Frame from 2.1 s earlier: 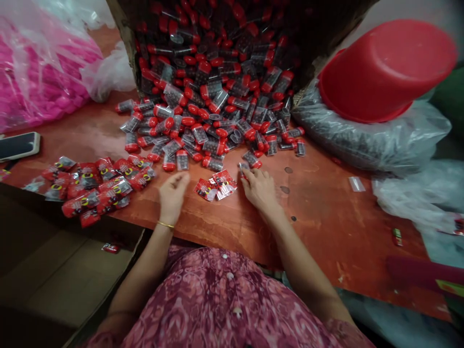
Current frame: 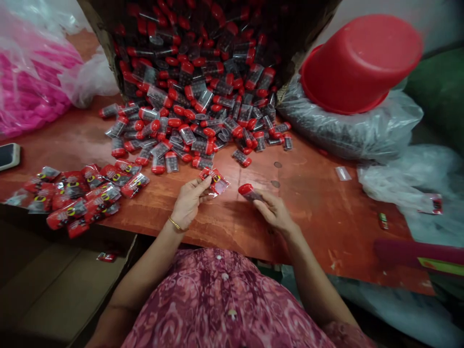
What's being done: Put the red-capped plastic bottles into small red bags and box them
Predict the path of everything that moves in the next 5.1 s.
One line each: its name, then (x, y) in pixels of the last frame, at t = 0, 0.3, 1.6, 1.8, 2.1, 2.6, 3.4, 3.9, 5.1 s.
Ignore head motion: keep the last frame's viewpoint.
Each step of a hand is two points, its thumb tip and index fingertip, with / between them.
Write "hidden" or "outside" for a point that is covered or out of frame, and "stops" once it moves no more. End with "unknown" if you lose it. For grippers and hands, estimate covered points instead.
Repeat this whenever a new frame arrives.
red-capped plastic bottle: (250, 193) (241, 211) (230, 199) (226, 191) (222, 188) (210, 179) hidden hidden hidden
small red printed bag: (215, 182) (221, 185) (221, 182) (219, 182) (217, 182) (207, 176) hidden hidden hidden
red-capped plastic bottle: (241, 159) (241, 159) (241, 159) (241, 159) (241, 159) (241, 159) (244, 179) (249, 175) (248, 171)
left hand: (214, 175)/(212, 182) (223, 184)/(222, 186) (231, 189)/(223, 182) (228, 187)/(222, 183) (228, 187)/(225, 185) (217, 179)/(217, 186) (191, 173)/(192, 169) (216, 184)/(219, 181) (219, 178)/(216, 181)
right hand: (253, 199)/(244, 195) (245, 208)/(239, 213) (236, 201)/(229, 201) (236, 195)/(229, 199) (230, 193)/(226, 198) (224, 193)/(223, 193) (253, 182)/(242, 179) (242, 178)/(252, 182) (241, 177)/(241, 179)

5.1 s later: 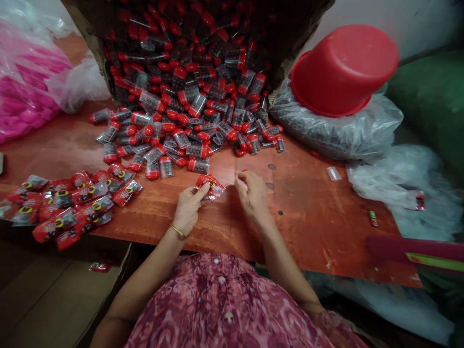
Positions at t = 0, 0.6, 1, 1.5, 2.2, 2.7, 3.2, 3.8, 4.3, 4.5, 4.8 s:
red-capped plastic bottle: (243, 175) (241, 206) (234, 204) (217, 197) (190, 188) (192, 185) (171, 191) (149, 196) stops
small red printed bag: (210, 187) (213, 189) (213, 192) (204, 188) (184, 185) (187, 182) (168, 190) (146, 199) stops
red-capped plastic bottle: (198, 166) (198, 166) (198, 166) (198, 166) (198, 166) (198, 166) (201, 160) (235, 174) stops
left hand: (214, 183)/(211, 186) (220, 188)/(217, 189) (221, 191)/(219, 190) (222, 195)/(219, 192) (200, 186)/(201, 189) (202, 189)/(203, 196) (120, 182)/(126, 185) (204, 184)/(206, 178) (205, 195)/(205, 191) (203, 193)/(204, 188) (205, 191)/(207, 185)
right hand: (236, 181)/(236, 183) (238, 209)/(239, 207) (231, 208)/(234, 208) (219, 203)/(217, 203) (204, 194)/(210, 192) (195, 198)/(209, 198) (198, 169)/(196, 157) (213, 184)/(216, 177) (217, 186)/(212, 186) (217, 191)/(214, 190) (207, 190)/(211, 192)

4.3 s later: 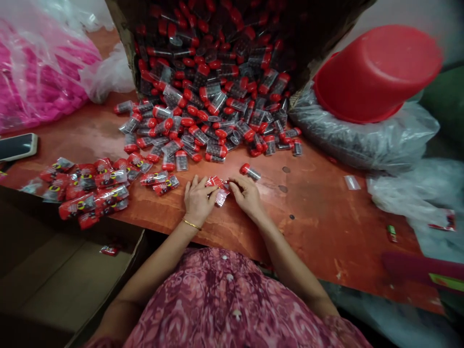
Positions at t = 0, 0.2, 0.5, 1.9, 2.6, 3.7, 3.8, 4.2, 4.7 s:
red-capped plastic bottle: (250, 172) (250, 172) (250, 172) (249, 206) (239, 204) (233, 215) (233, 223) (231, 215) (238, 212)
small red printed bag: (217, 185) (217, 184) (217, 183) (223, 189) (222, 190) (218, 190) (219, 190) (228, 191) (225, 185)
left hand: (218, 191)/(218, 187) (216, 189)/(217, 184) (220, 187)/(221, 181) (228, 183)/(227, 187) (230, 186)/(228, 187) (221, 179)/(218, 189) (224, 180)/(220, 193) (231, 188)/(229, 200) (231, 185)/(228, 196)
right hand: (230, 183)/(225, 183) (231, 187)/(227, 187) (223, 186)/(225, 188) (257, 203)/(249, 206) (246, 202)/(238, 207) (242, 206)/(239, 218) (238, 205)/(242, 221) (236, 202)/(232, 198) (242, 198)/(235, 201)

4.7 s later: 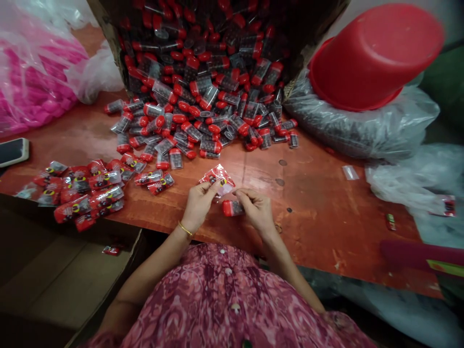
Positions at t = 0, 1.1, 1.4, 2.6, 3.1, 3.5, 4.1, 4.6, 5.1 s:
red-capped plastic bottle: (233, 208) (244, 205) (242, 202) (224, 190) (215, 187) (166, 183) hidden hidden hidden
small red printed bag: (220, 181) (219, 187) (220, 188) (212, 182) (207, 182) (159, 183) hidden hidden hidden
small red printed bag: hidden hidden hidden hidden hidden (211, 187) (211, 187) (211, 187) (200, 184)
left hand: (224, 181)/(223, 192) (219, 181)/(218, 186) (222, 185)/(221, 187) (228, 190)/(226, 193) (218, 183)/(220, 191) (174, 176)/(181, 176) (129, 187)/(137, 181) (127, 188)/(144, 180) (143, 197)/(150, 193)
right hand: (237, 194)/(230, 196) (249, 204)/(245, 201) (244, 203)/(242, 199) (229, 194)/(227, 193) (219, 198)/(220, 193) (189, 166)/(189, 163) (192, 159)/(181, 154) (224, 169)/(214, 161) (195, 197)/(208, 182)

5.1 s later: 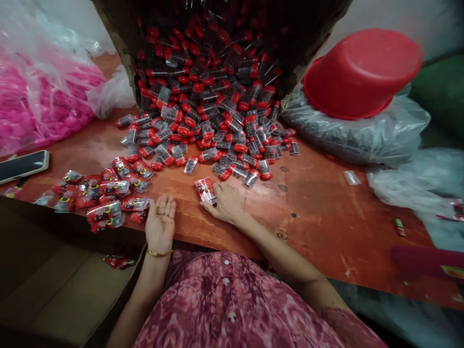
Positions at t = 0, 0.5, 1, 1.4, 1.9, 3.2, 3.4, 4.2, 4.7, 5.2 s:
red-capped plastic bottle: hidden (224, 177) (242, 188) (245, 188) hidden (243, 210) (241, 206) (228, 193) (216, 195) hidden
small red printed bag: (206, 190) (210, 192) (211, 188) (213, 187) (211, 190) (225, 195) (225, 191) (217, 184) (210, 191) hidden
left hand: (152, 203)/(159, 199) (210, 197)/(209, 189) (214, 192)/(214, 188) (211, 190)/(205, 183) (217, 188)/(215, 190) (231, 195)/(229, 197) (237, 198)/(231, 195) (228, 187)/(229, 190) (225, 191)/(224, 194) (134, 189)/(138, 184)
right hand: (201, 203)/(213, 188) (230, 182)/(224, 176) (234, 193)/(231, 194) (222, 187)/(220, 199) (229, 187)/(230, 186) (247, 210)/(242, 209) (242, 205)/(239, 203) (229, 194)/(228, 191) (219, 198)/(222, 195) (256, 188)/(264, 182)

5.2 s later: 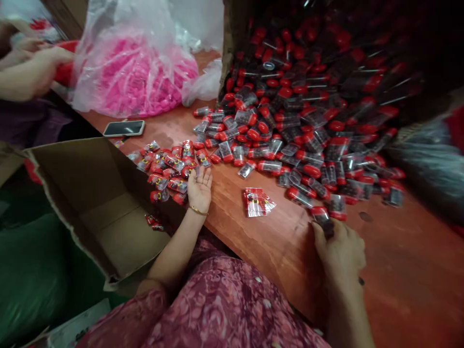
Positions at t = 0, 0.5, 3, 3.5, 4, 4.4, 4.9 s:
red-capped plastic bottle: (323, 220) (316, 222) hidden (313, 222) (316, 220) (319, 221) (331, 222)
small red printed bag: (256, 201) (256, 201) (256, 201) (256, 201) (261, 202) (259, 200) (298, 195)
bunch of bottles in red bags: (167, 169) (165, 167) (150, 231) stops
left hand: (193, 169)/(198, 166) (211, 159)/(210, 154) (157, 197)/(154, 180) (156, 212)/(153, 216) (256, 202)/(255, 195) (254, 195)/(254, 192) (294, 196)/(287, 184)

